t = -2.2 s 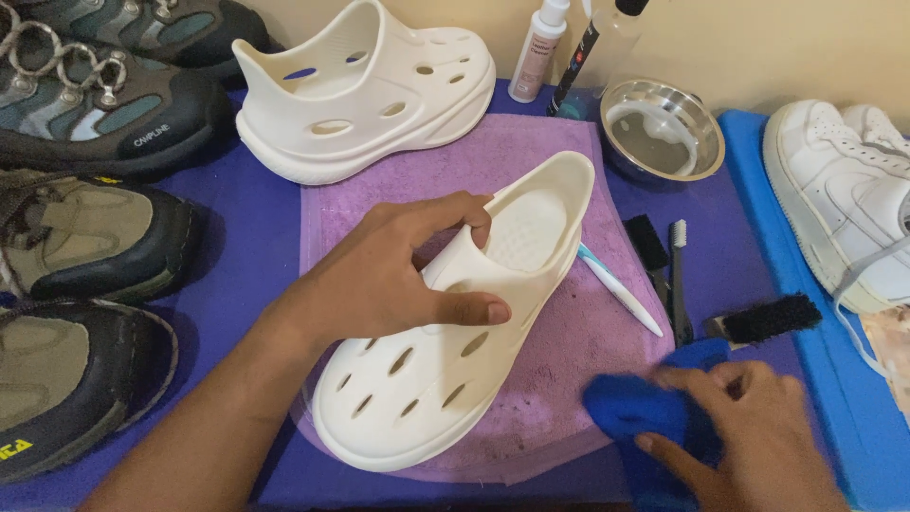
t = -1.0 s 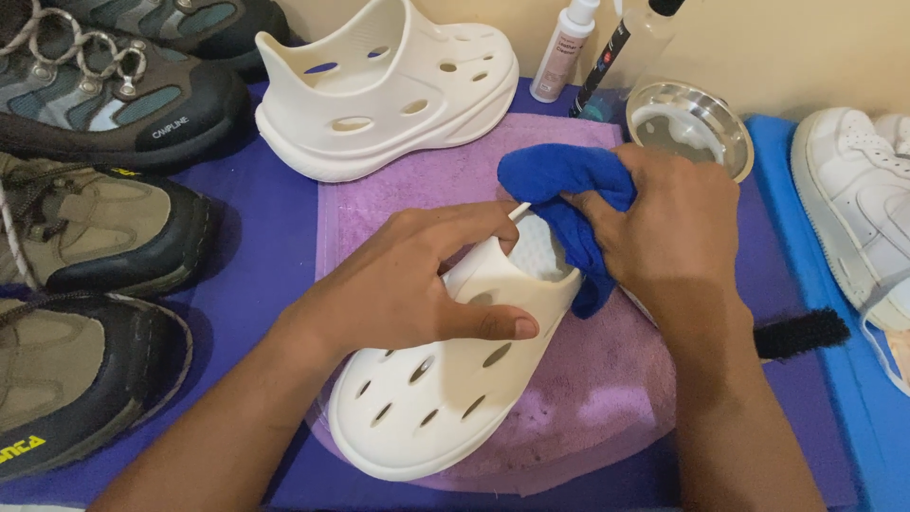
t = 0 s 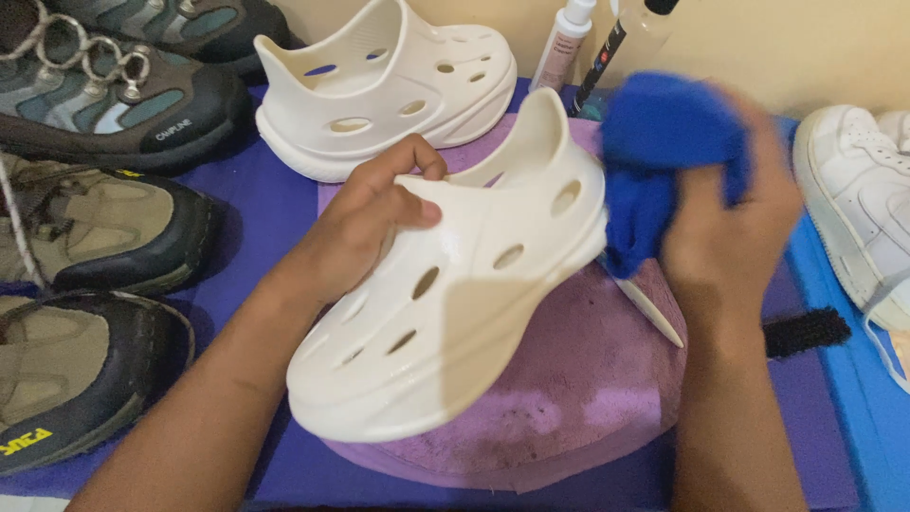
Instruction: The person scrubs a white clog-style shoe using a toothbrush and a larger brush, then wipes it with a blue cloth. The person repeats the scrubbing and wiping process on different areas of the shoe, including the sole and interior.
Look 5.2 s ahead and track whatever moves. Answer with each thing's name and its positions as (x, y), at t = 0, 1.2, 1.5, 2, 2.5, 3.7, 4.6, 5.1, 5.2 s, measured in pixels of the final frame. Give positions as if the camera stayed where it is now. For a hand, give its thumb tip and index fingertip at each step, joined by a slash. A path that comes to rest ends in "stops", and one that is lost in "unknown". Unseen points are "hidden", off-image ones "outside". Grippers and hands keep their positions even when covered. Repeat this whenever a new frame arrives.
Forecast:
white clog shoe: (455, 277) (454, 267) (453, 271) (443, 287) (434, 294) (456, 283) (449, 274) stops
blue cloth: (661, 156) (409, 433) (464, 348) (501, 281) (465, 297) (478, 393) (509, 353) (448, 423) (442, 423)
left hand: (431, 212)/(427, 193) (439, 202)/(415, 201) (441, 206)/(413, 200) (452, 197)/(423, 211) (447, 178)/(427, 214) (424, 164)/(425, 208) (425, 159)/(460, 189) (432, 158)/(474, 176) (435, 160)/(461, 188)
right hand: (694, 135)/(705, 87) (403, 427)/(394, 407) (482, 377)/(473, 305) (489, 320)/(482, 230) (455, 351)/(458, 237) (472, 373)/(466, 339) (505, 365)/(499, 291) (441, 489)/(422, 354) (457, 480)/(438, 363)

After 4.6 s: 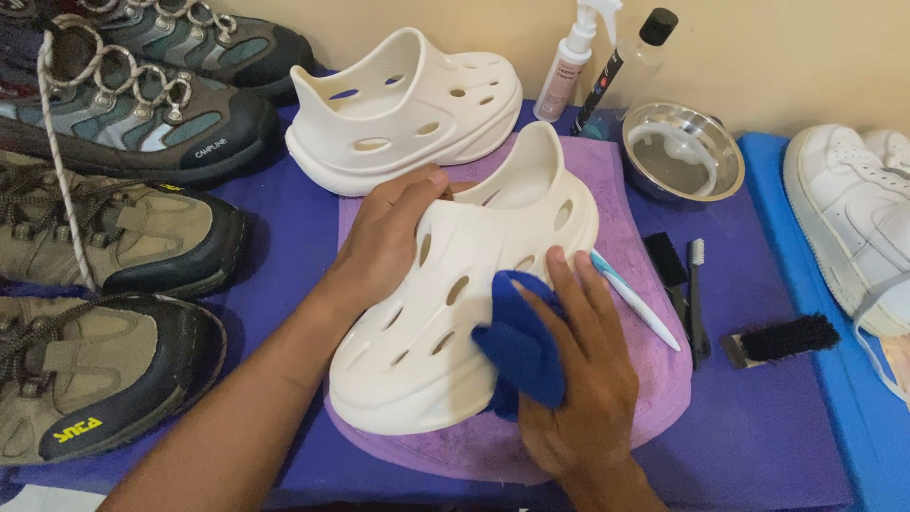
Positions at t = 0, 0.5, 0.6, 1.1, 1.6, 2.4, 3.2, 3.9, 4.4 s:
white clog shoe: (462, 282) (470, 279) (468, 279) (470, 282) (481, 282) (502, 273) (502, 278) (495, 277) (464, 270)
blue cloth: (523, 344) (468, 409) (462, 410) (735, 450) (710, 433) stops
black toothbrush with gray bristles: (697, 302) (697, 302) (697, 302) (697, 302) (697, 302) (699, 267) (696, 266) (688, 255) hidden
left hand: (442, 177)/(473, 203) (449, 176)/(485, 192) (451, 177)/(474, 202) (443, 218)/(453, 227) (459, 239)/(469, 224) (484, 229)/(486, 216) (488, 231)/(502, 211) (519, 280)/(486, 194) (436, 216)/(476, 185)
right hand: (514, 365)/(509, 297) (457, 477)/(439, 354) (471, 470)/(452, 363) (784, 435)/(702, 363) (752, 389)/(769, 361) (687, 277)/(712, 260) (687, 285)/(700, 273) (676, 277)/(690, 266) (641, 236)/(676, 176)

